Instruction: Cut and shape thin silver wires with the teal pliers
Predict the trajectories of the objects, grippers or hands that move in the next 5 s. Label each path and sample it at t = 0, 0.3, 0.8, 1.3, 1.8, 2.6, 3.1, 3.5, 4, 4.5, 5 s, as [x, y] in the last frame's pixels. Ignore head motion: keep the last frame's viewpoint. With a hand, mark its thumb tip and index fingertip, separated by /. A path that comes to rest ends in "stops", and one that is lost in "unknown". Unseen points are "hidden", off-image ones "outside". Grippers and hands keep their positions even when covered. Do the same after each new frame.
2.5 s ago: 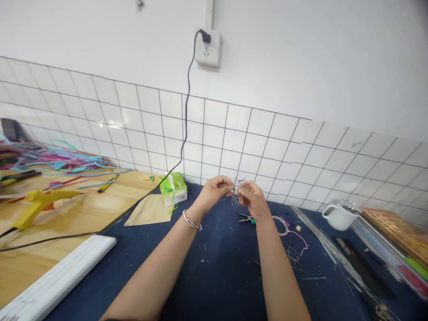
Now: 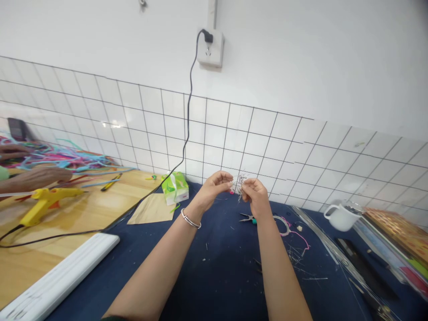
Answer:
tangled silver wire piece: [241, 187] [243, 186] [244, 187] [237, 182] [232, 180] [234, 181] [233, 181] [234, 181] [231, 179] stops
left hand: [232, 184]/[232, 178] [234, 187]/[234, 180] [239, 193]/[239, 190] [233, 185]/[230, 184] [229, 181]/[225, 180] [230, 182]/[227, 181] [231, 183]/[227, 181] [230, 182]/[227, 181] [229, 181]/[225, 180] stops
right hand: [245, 186]/[247, 183] [248, 186]/[250, 183] [247, 186]/[249, 184] [247, 185]/[247, 180] [230, 194]/[234, 183] stops

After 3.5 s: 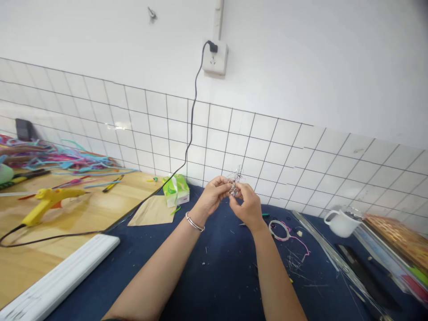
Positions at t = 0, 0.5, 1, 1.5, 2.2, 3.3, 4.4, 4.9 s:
right hand: [233, 197]/[234, 184] [234, 197]/[233, 183] [236, 196]/[233, 183] [233, 196]/[235, 184] [237, 194]/[234, 192] [238, 193]/[237, 189] [240, 191]/[242, 184] [242, 192]/[238, 189]

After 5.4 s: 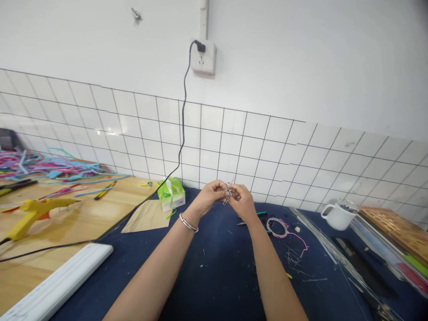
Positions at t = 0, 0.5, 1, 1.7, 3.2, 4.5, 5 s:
tangled silver wire piece: [228, 193] [230, 195] [232, 196] [239, 208] [234, 209] [239, 213] [232, 203]
left hand: [230, 193]/[226, 190] [229, 194]/[225, 191] [227, 187]/[228, 186] [218, 187]/[221, 186] [236, 210]/[238, 209] [234, 211]/[236, 208] [232, 201]/[231, 200]
right hand: [230, 196]/[228, 189] [235, 194]/[235, 193] [237, 192]/[237, 192] [245, 197]/[246, 196] [252, 204]/[251, 202] [250, 216]/[249, 215] [248, 218]/[247, 216]

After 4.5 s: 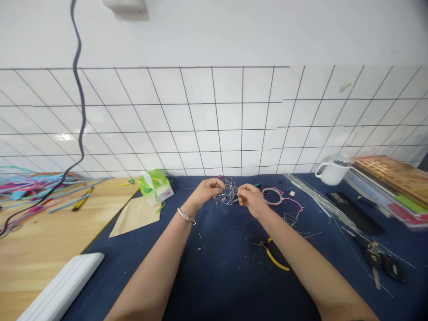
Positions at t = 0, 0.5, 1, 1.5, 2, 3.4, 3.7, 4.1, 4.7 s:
tangled silver wire piece: [227, 192] [216, 184] [219, 185] [227, 187] [216, 182] [237, 176] [241, 174] [240, 176] [242, 185]
left hand: [222, 191]/[224, 188] [216, 182]/[216, 181] [219, 181]/[217, 180] [225, 187]/[224, 184] [214, 176]/[216, 176] [231, 175]/[236, 176] [234, 172]/[238, 170] [237, 171]/[241, 170] [230, 181]/[229, 180]
right hand: [240, 193]/[240, 191] [239, 195]/[238, 192] [236, 194]/[235, 192] [234, 197]/[233, 197] [231, 208]/[229, 208] [245, 183]/[243, 186] [249, 182]/[246, 179] [248, 188]/[247, 185] [258, 183]/[257, 180]

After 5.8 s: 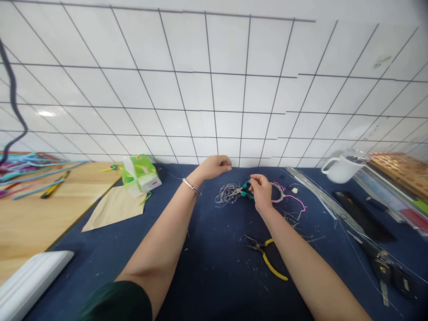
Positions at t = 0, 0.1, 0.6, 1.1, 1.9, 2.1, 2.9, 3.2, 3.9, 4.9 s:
tangled silver wire piece: [228, 193] [228, 193] [230, 201] [231, 187] [227, 184] [228, 185] [222, 177] [222, 180] stops
left hand: [230, 170]/[231, 168] [229, 181]/[232, 176] [224, 200]/[234, 190] [225, 190]/[225, 189] [230, 186]/[228, 183] [229, 185]/[228, 183] [222, 176]/[222, 173] [223, 177]/[220, 175] [231, 183]/[231, 175] [225, 182]/[231, 184]
right hand: [253, 180]/[252, 177] [253, 180]/[251, 177] [250, 182]/[248, 179] [250, 182]/[248, 178] [231, 189]/[232, 186] [233, 187]/[236, 188] [231, 189]/[228, 182] [233, 188]/[230, 188] [232, 185]/[234, 187] [234, 184]/[230, 184]

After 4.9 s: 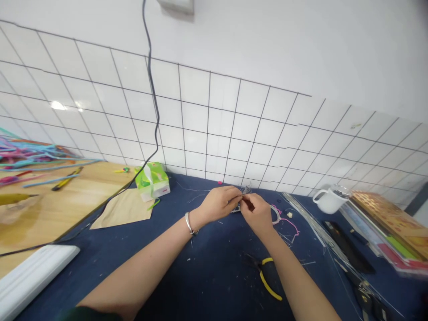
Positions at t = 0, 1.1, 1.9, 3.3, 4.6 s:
tangled silver wire piece: [241, 198] [232, 200] [228, 200] [227, 199] [229, 196]
left hand: [239, 198]/[243, 201] [225, 192]/[228, 195] [221, 189]/[224, 199] [222, 197]/[222, 201] [214, 187]/[217, 184]
right hand: [244, 201]/[241, 201] [241, 197]/[236, 193] [228, 202]/[226, 194] [236, 198]/[232, 197] [248, 190]/[247, 188]

